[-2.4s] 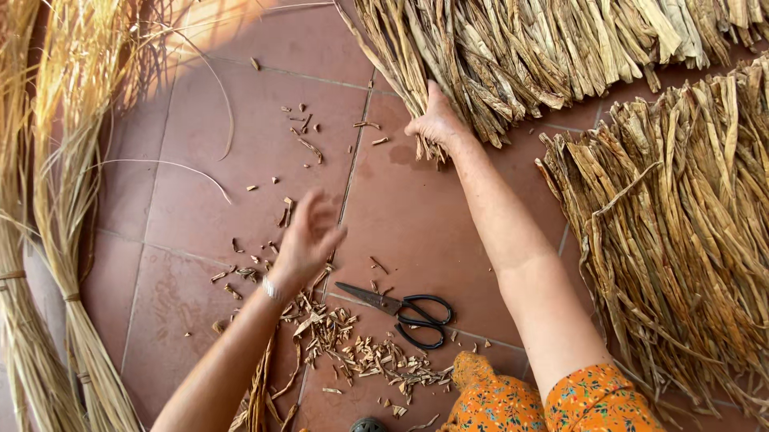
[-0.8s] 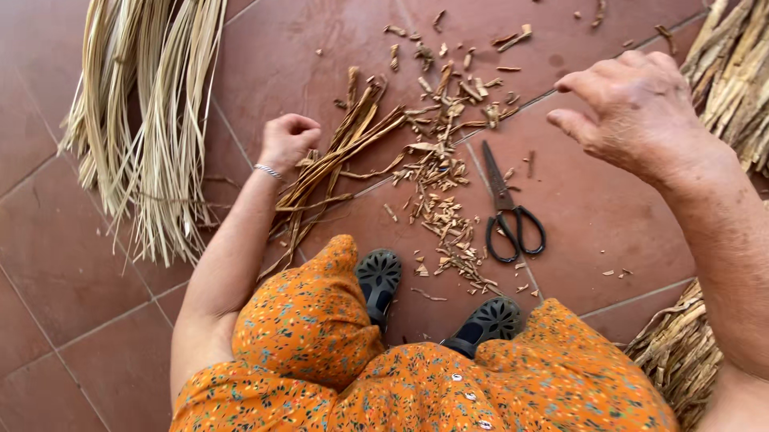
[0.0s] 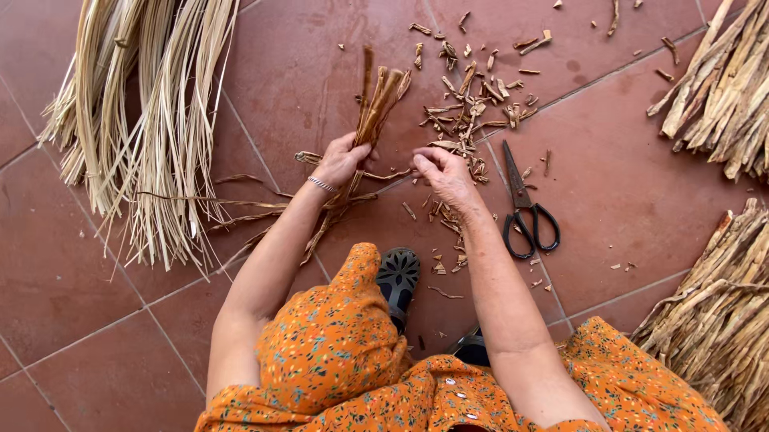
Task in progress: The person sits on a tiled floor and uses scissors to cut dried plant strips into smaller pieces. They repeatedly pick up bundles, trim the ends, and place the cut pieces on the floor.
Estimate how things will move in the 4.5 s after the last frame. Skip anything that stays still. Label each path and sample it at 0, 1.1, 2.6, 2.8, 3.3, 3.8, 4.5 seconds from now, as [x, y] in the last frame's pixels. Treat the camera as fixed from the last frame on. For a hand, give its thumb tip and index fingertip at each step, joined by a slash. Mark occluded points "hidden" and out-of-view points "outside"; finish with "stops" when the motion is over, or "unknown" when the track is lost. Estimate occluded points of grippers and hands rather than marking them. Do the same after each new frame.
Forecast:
bundle of brown dried strips: [361, 142] [403, 152] [430, 168] [448, 176] [456, 188] [450, 185] [452, 172]
left hand: [368, 146]/[373, 147] [397, 166]/[400, 151] [406, 188]/[413, 184] [369, 162]/[374, 160] [335, 161]/[322, 156] [367, 162]/[357, 161] [392, 156]/[393, 153]
right hand: [417, 157]/[413, 152] [422, 146]/[422, 136] [447, 135]/[437, 138] [470, 129]/[455, 140] [466, 141]/[454, 153] [453, 148]/[444, 156] [453, 149]/[455, 146]

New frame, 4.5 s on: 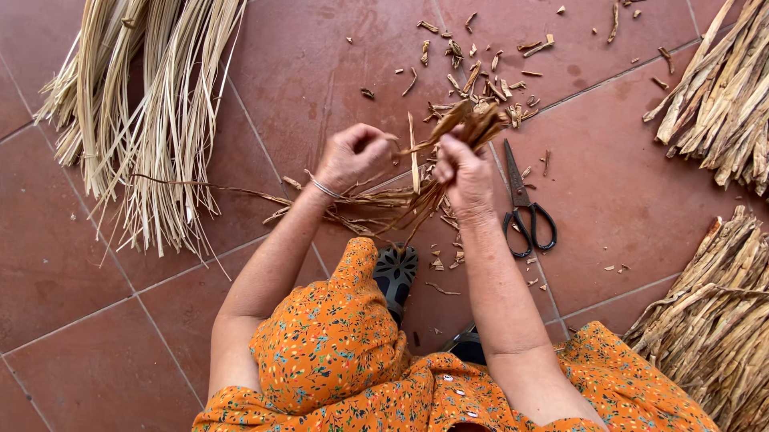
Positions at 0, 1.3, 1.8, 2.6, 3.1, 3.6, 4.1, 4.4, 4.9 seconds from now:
bundle of brown dried strips: [447, 162] [455, 170] [465, 167] [502, 156] [495, 163] [486, 173] [470, 152] [443, 148] [439, 148]
bent dried strip: hidden [409, 109] [409, 109] [409, 109] [409, 109] [409, 109] [351, 118] [417, 117] hidden
left hand: [386, 145]/[387, 141] [420, 223]/[433, 213] [399, 211]/[417, 190] [296, 168]/[299, 164] [333, 151]/[330, 141] [393, 92]/[379, 91] [350, 47]/[358, 60] [429, 124]/[440, 114] [438, 171]/[439, 147]
right hand: [448, 139]/[451, 136] [464, 140]/[456, 134] [483, 131]/[482, 127] [580, 118]/[581, 117] [527, 121]/[527, 120] [500, 142]/[498, 139] [485, 122]/[485, 117] [447, 124]/[454, 113] [436, 137]/[441, 117]

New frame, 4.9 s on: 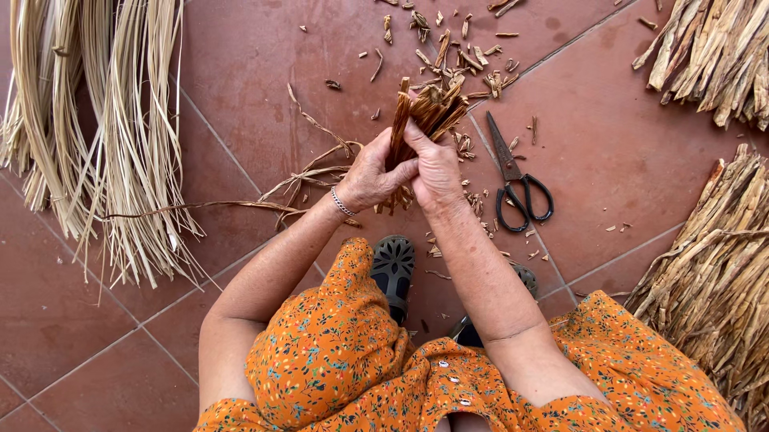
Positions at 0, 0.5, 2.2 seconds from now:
bundle of brown dried strips: [415, 134] [402, 127] [1, 130]
left hand: [417, 159]/[415, 133] [403, 154]/[410, 129] [204, 89]/[194, 83]
right hand: [409, 123]/[412, 100] [415, 102]/[430, 69] [511, 186]/[534, 168]

